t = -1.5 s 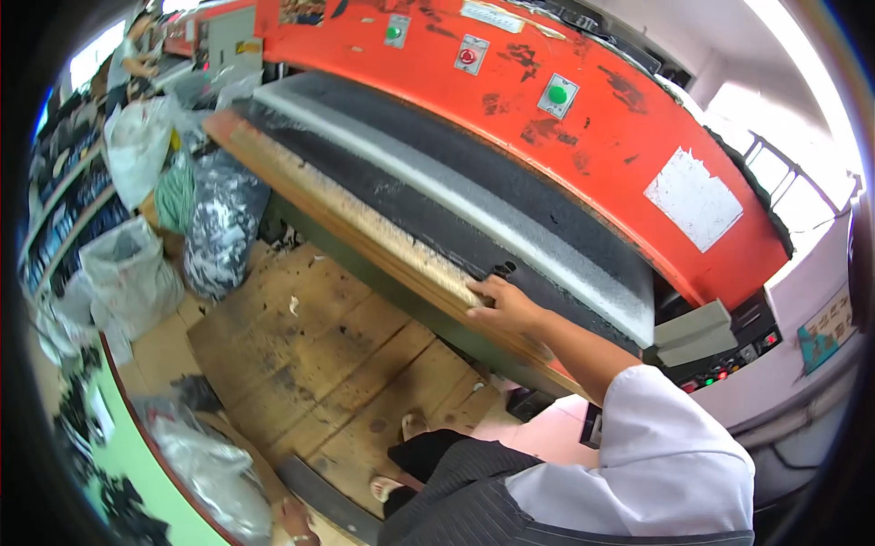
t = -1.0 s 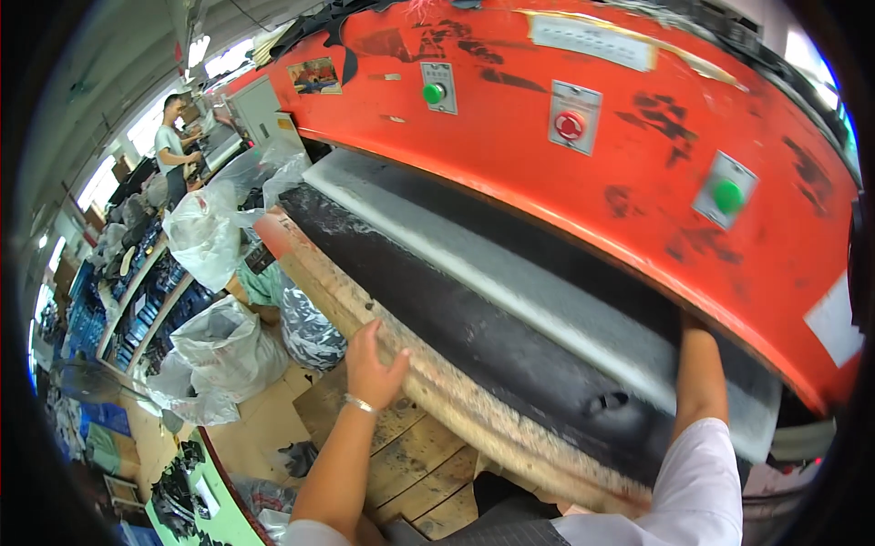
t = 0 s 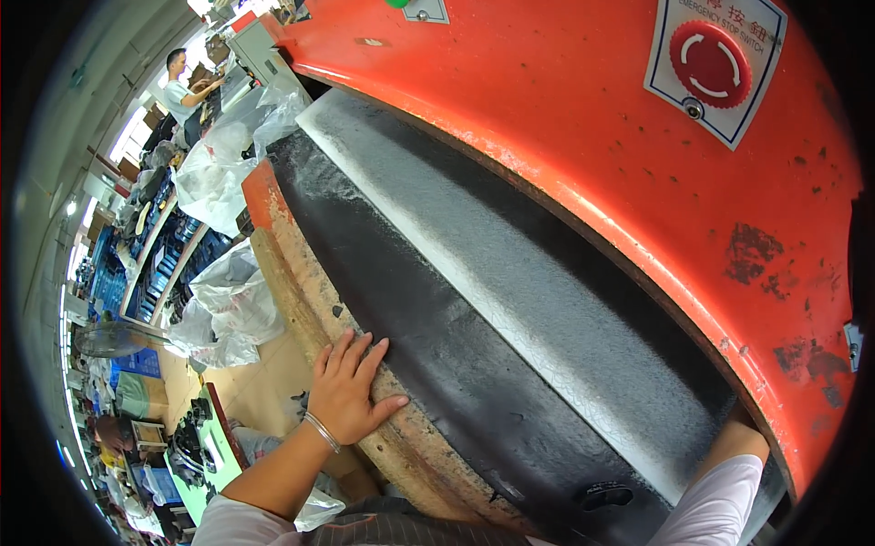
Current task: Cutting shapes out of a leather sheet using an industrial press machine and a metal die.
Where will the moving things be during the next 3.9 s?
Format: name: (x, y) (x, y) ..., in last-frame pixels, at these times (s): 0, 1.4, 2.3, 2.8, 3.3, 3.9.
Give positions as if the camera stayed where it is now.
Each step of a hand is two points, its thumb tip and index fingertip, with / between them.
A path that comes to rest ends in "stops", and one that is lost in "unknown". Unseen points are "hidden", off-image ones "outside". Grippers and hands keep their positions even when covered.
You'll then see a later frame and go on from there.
large black leather sheet: hidden (547, 309) (509, 252) (492, 252) (542, 288) (569, 360)
left hand: (404, 401)/(381, 344) (333, 287)/(353, 268) (322, 150)/(320, 146) (373, 159)/(376, 136) (414, 159)/(406, 136) (375, 240)/(363, 210)
right hand: (726, 411)/(731, 401) (428, 303)/(487, 269) (278, 357)/(296, 342) (662, 399)/(684, 424) (698, 403)/(702, 412) (687, 515)/(689, 521)

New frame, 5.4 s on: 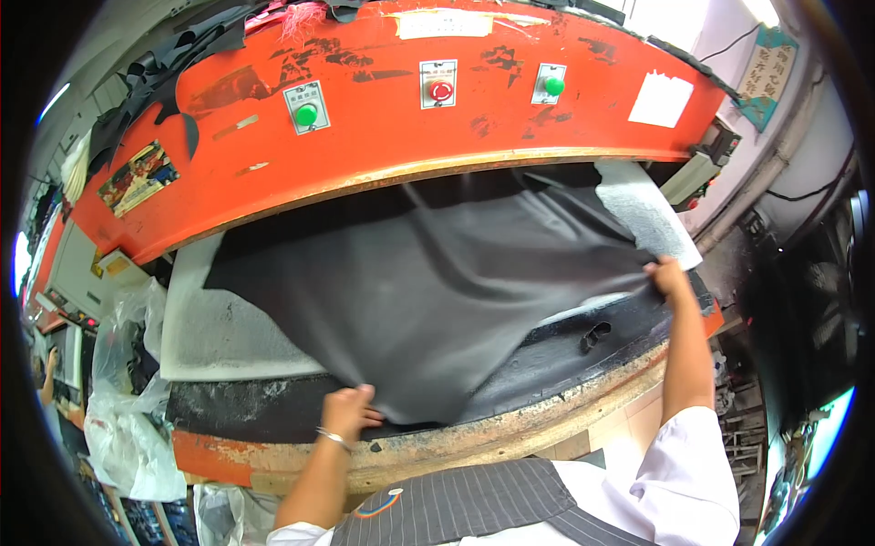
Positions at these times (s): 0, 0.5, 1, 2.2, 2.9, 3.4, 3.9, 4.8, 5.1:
large black leather sheet: (431, 273) (466, 276) (437, 262) (459, 265) (456, 261) (443, 258) (436, 277) (405, 281) (419, 298)
left hand: (369, 388)/(375, 401) (300, 325)/(300, 330) (260, 245)/(252, 258) (248, 302)/(234, 319) (254, 305)/(241, 327) (248, 331)/(261, 331) (344, 335)/(363, 340) (242, 342)/(252, 358) (243, 392)/(244, 394)
right hand: (644, 269)/(650, 264) (683, 281)/(674, 290) (596, 288)/(600, 304) (605, 256)/(604, 271) (624, 240)/(618, 253) (584, 298)/(596, 292) (600, 283)/(613, 289) (604, 336)/(602, 325) (600, 402)/(597, 396)

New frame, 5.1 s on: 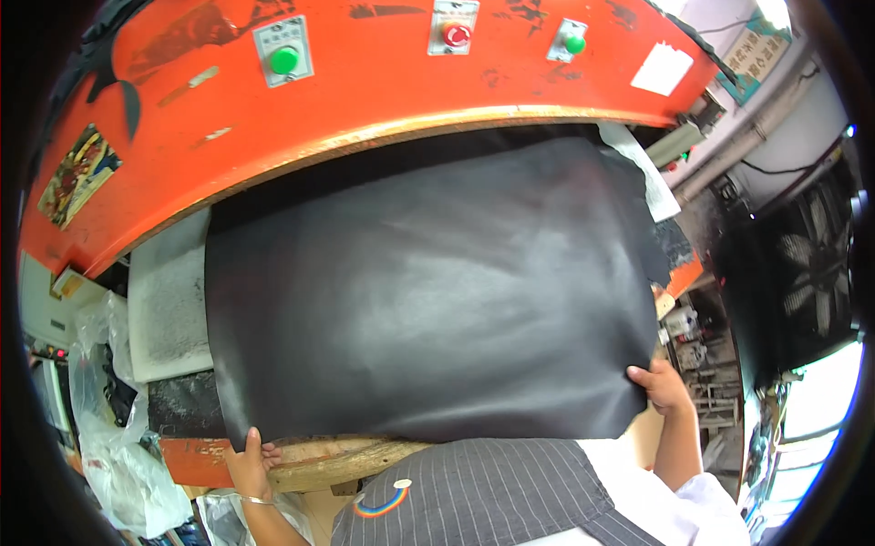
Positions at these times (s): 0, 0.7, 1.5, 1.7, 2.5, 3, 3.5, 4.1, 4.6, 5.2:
large black leather sheet: (437, 280) (452, 269) (457, 274) (451, 286) (469, 280) (465, 255) (434, 283) stops
left hand: (247, 425)/(246, 424) (235, 404)/(225, 398) (254, 376)/(231, 394) (247, 388)/(231, 407) (238, 404)/(229, 423) (342, 272)/(330, 244) (244, 348)/(224, 336) (312, 339)/(287, 307) (356, 398)/(320, 372) (370, 423)/(346, 412)
right hand: (629, 368)/(622, 362) (654, 270)/(655, 274) (655, 263)/(668, 267) (667, 273)/(679, 274) (687, 255)/(697, 258) (371, 344)/(348, 310) (547, 208)/(557, 189) (524, 209)/(536, 191) outside outside

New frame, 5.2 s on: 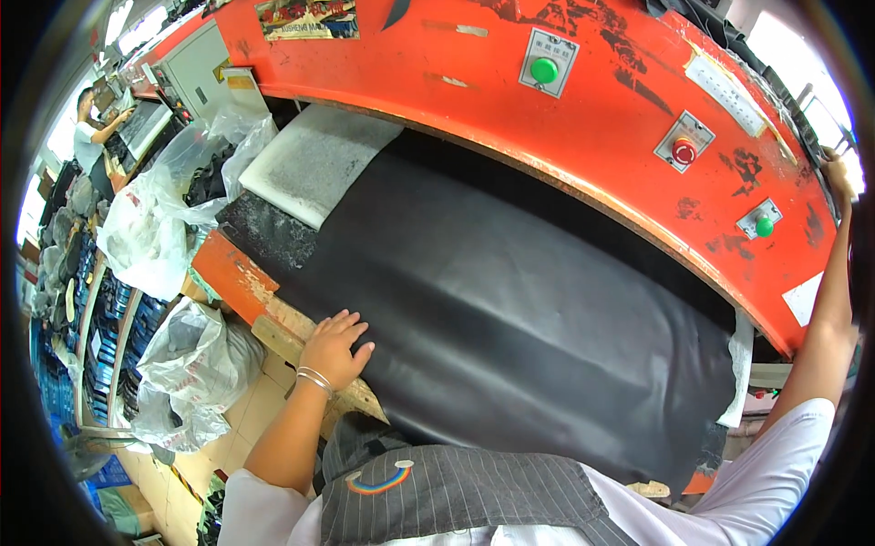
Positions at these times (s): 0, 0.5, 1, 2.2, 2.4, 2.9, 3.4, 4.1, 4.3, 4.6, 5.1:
large black leather sheet: (513, 314) (513, 314) (513, 314) (513, 314) (521, 326) (551, 290) (551, 290) (551, 290) (556, 280) (553, 268) (477, 258)
curved metal cutting die: (834, 184) hidden (418, 211) (401, 203) (413, 200) hidden hidden hidden hidden hidden (380, 174)
sliding press table with white cutting board: (472, 328) (472, 328) (472, 328) (472, 328) (488, 324) (522, 279) (522, 279) (522, 279) (506, 213) (489, 218) (440, 274)
left hand: (370, 348)/(363, 326) (358, 298)/(358, 281) (353, 193)/(357, 170) (353, 174)/(359, 146) (363, 172)/(369, 144) (460, 131)/(471, 121) (574, 75)/(555, 78) (399, 226)/(393, 224) (396, 228)/(393, 229) (394, 240)/(388, 244) (355, 231)/(361, 201)

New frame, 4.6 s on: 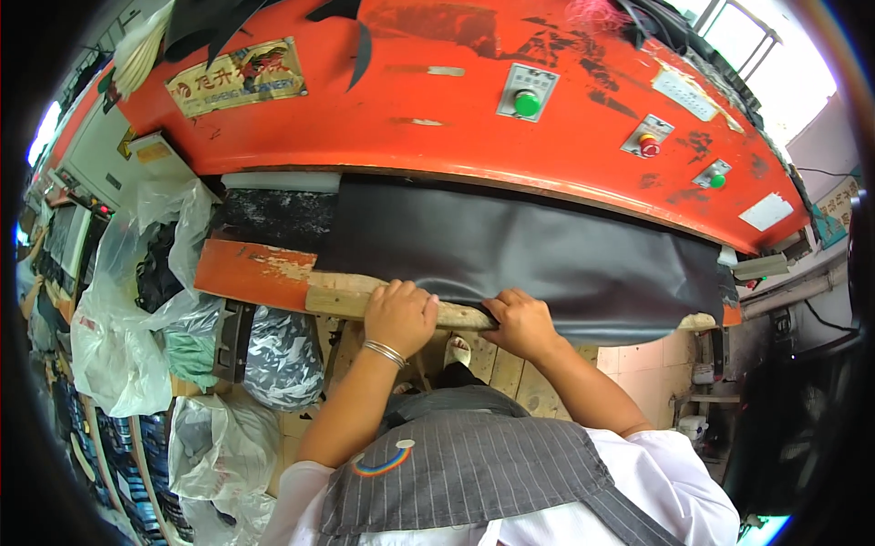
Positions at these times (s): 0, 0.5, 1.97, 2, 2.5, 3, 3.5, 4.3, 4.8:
large black leather sheet: (533, 253) (498, 280) (498, 280) (498, 280) (512, 303) (530, 309) stops
curved metal cutting die: hidden (394, 242) (460, 218) (460, 219) (462, 217) hidden hidden (447, 236) (459, 346)
sliding press table with white cutting board: (485, 239) (461, 303) (461, 303) (461, 303) (476, 323) (490, 319) stops
left hand: (433, 298)/(424, 303) (391, 306)/(381, 273) (376, 240)/(378, 227) (376, 240)/(378, 228) (378, 246)/(376, 227) (587, 133)/(575, 135) (447, 311)/(432, 312) (395, 352)/(397, 342) (432, 334)/(459, 340)
right hand: (485, 333)/(487, 303) (363, 239)/(346, 234) (500, 261)/(515, 220) (500, 261)/(514, 220) (505, 261)/(520, 218) (733, 156)/(745, 177) (504, 348)/(503, 305) (466, 272)/(485, 216) (494, 346)/(471, 321)

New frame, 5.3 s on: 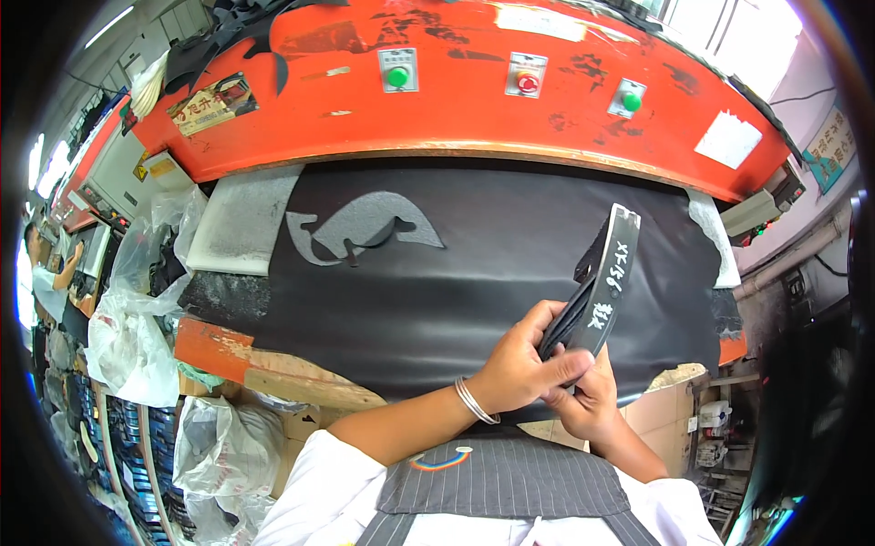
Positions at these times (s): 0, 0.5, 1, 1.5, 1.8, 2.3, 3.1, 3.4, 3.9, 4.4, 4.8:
large black leather sheet: (485, 280) (485, 280) (485, 280) (485, 280) (485, 280) (485, 280) (485, 280) (493, 235) (494, 281) stops
curved metal cutting die: (599, 293) (560, 296) (501, 202) (479, 212) (481, 206) (481, 174) hidden hidden (478, 213) (547, 181) (524, 201)
bunch of curved black leather cutouts: (563, 325) (545, 291) (286, 286) (335, 124) stops
sliding press table with white cutting board: (458, 293) (458, 293) (458, 293) (458, 293) (458, 293) (458, 293) (458, 293) (468, 229) (472, 295) stops
left hand: (585, 361)/(579, 318) (433, 321)/(440, 326) (278, 323)/(261, 305) (447, 255)/(442, 240) (444, 241)/(440, 230) (428, 192)/(418, 184) (481, 285)/(477, 255) (476, 289)/(470, 261) (469, 277)/(466, 248) (468, 238)/(461, 213) (461, 218)/(463, 204)
right hand: (536, 390)/(543, 362) (604, 395)/(587, 384) (506, 253)/(524, 242) (485, 260)/(484, 218) (499, 245)/(519, 224) (524, 187)/(543, 163) (518, 288)/(517, 254) (515, 289)/(514, 264) (450, 216)/(441, 215) (578, 144)/(579, 143) (561, 192)/(564, 187)

